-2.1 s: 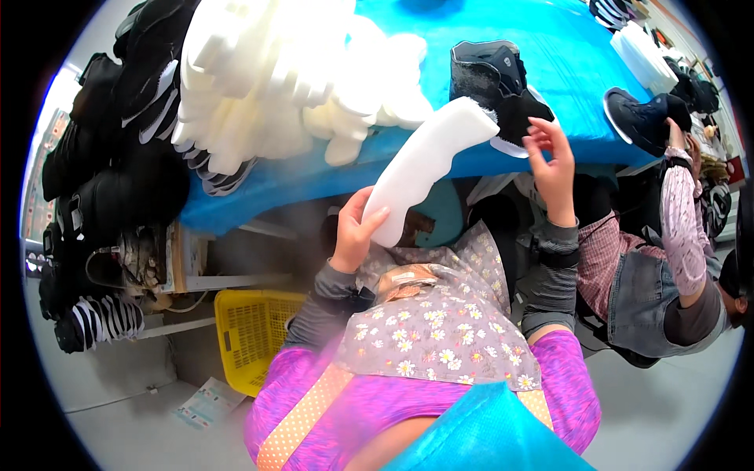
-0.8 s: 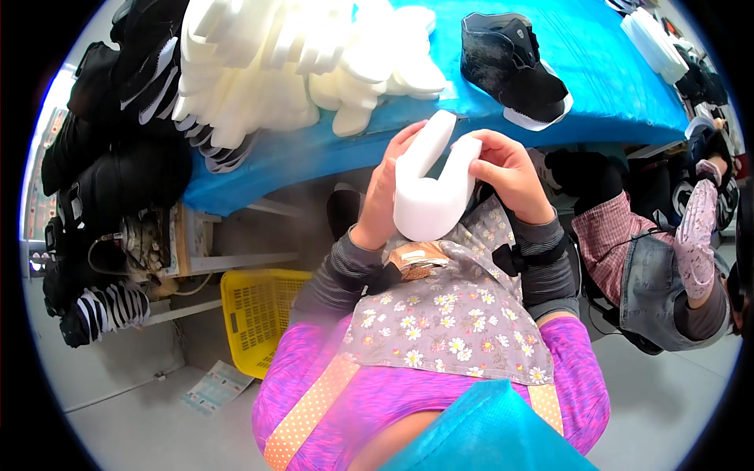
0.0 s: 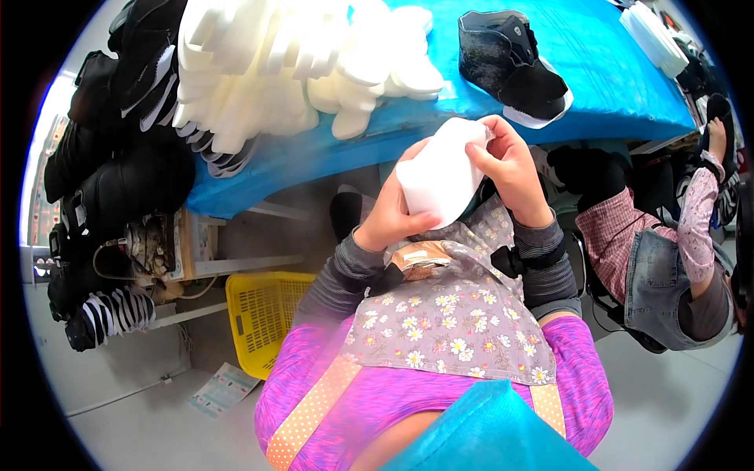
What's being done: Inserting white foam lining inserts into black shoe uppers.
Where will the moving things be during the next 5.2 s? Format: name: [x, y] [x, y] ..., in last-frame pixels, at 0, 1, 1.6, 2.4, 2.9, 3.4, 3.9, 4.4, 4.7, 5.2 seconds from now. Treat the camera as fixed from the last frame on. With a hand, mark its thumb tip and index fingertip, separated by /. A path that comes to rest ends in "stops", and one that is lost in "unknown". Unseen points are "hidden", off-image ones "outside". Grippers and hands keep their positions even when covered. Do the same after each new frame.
white foam insert: [441, 174] [550, 114] [599, 98] [552, 103] [533, 101] [532, 103] [530, 103] [527, 103] [520, 96] [518, 104]
black shoe upper: [510, 68] [512, 67] [518, 88] [521, 74] [528, 89] [527, 90] [525, 88] [525, 88] [529, 87] [536, 96]
left hand: [426, 205]/[437, 145] [472, 32]/[465, 35] [482, 88]/[451, 59] [497, 110]/[482, 70] [501, 115]/[482, 68] [501, 117]/[484, 67] [502, 117]/[485, 68] [502, 115]/[485, 67] [505, 116]/[485, 68] [512, 102]/[489, 74]
right hand: [466, 149]/[467, 135] [571, 132]/[564, 124] [618, 119]/[609, 104] [582, 105]/[573, 89] [558, 118]/[559, 95] [555, 117]/[555, 96] [553, 118]/[554, 97] [550, 120]/[551, 97] [543, 114]/[543, 91] [539, 127]/[535, 102]

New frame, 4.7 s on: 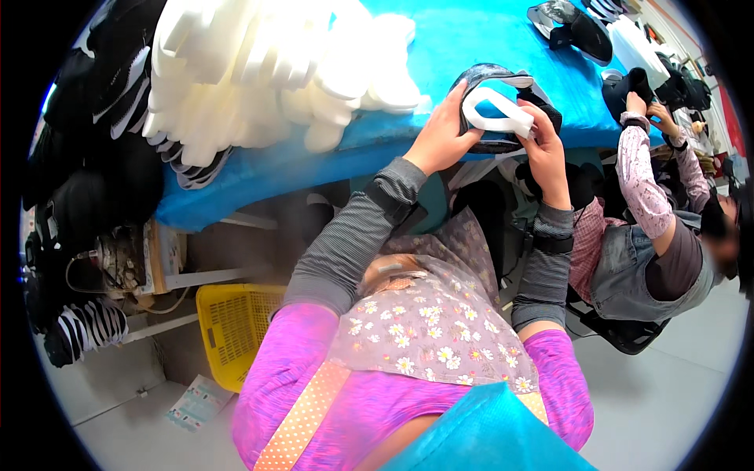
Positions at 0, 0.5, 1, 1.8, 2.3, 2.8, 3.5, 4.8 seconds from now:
white foam insert: [496, 112] [493, 120] [485, 119] [486, 107] [487, 106] [486, 111] [479, 91] [477, 83]
black shoe upper: [507, 104] [511, 113] [510, 115] [517, 114] [520, 116] [522, 117] [503, 122] [500, 119]
left hand: [480, 131]/[462, 82] [488, 119]/[466, 89] [480, 104]/[469, 70] [477, 99]/[493, 54] [491, 96]/[504, 78] [509, 101]/[506, 82] [465, 126]/[472, 103] [477, 122]/[476, 103]
right hand: [519, 130]/[520, 107] [514, 143]/[511, 118] [509, 140]/[505, 115] [498, 120]/[508, 102] [500, 114]/[512, 99] [499, 119]/[509, 109] [489, 105]/[482, 90] [493, 107]/[482, 95]

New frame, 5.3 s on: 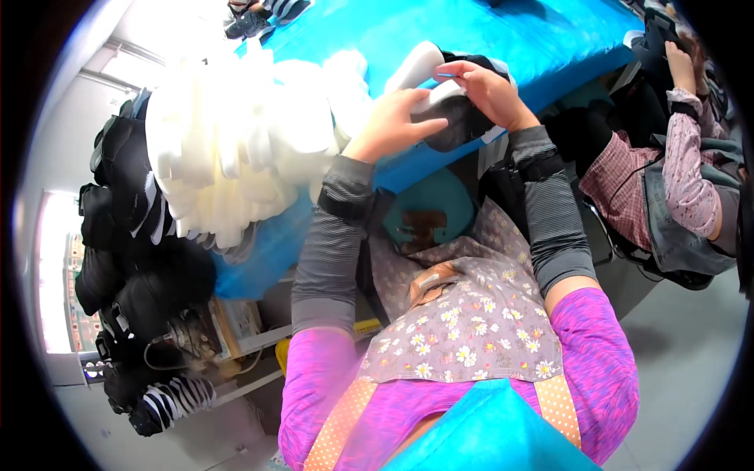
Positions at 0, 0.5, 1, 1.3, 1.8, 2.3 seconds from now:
white foam insert: [422, 78] [419, 69] [401, 89] [392, 105] [366, 18] [390, 29]
black shoe upper: [459, 104] [466, 97] [469, 97] [474, 120] [466, 77] [469, 91]
left hand: [437, 123]/[426, 100] [459, 102]/[446, 92] [443, 131]/[424, 118] [441, 153]/[405, 115] [501, 165]/[456, 103] [502, 170]/[453, 110]
right hand: [465, 73]/[437, 76] [482, 65]/[453, 65] [535, 90]/[524, 92] [529, 80]/[513, 80] [539, 124]/[528, 104] [517, 149]/[513, 125]

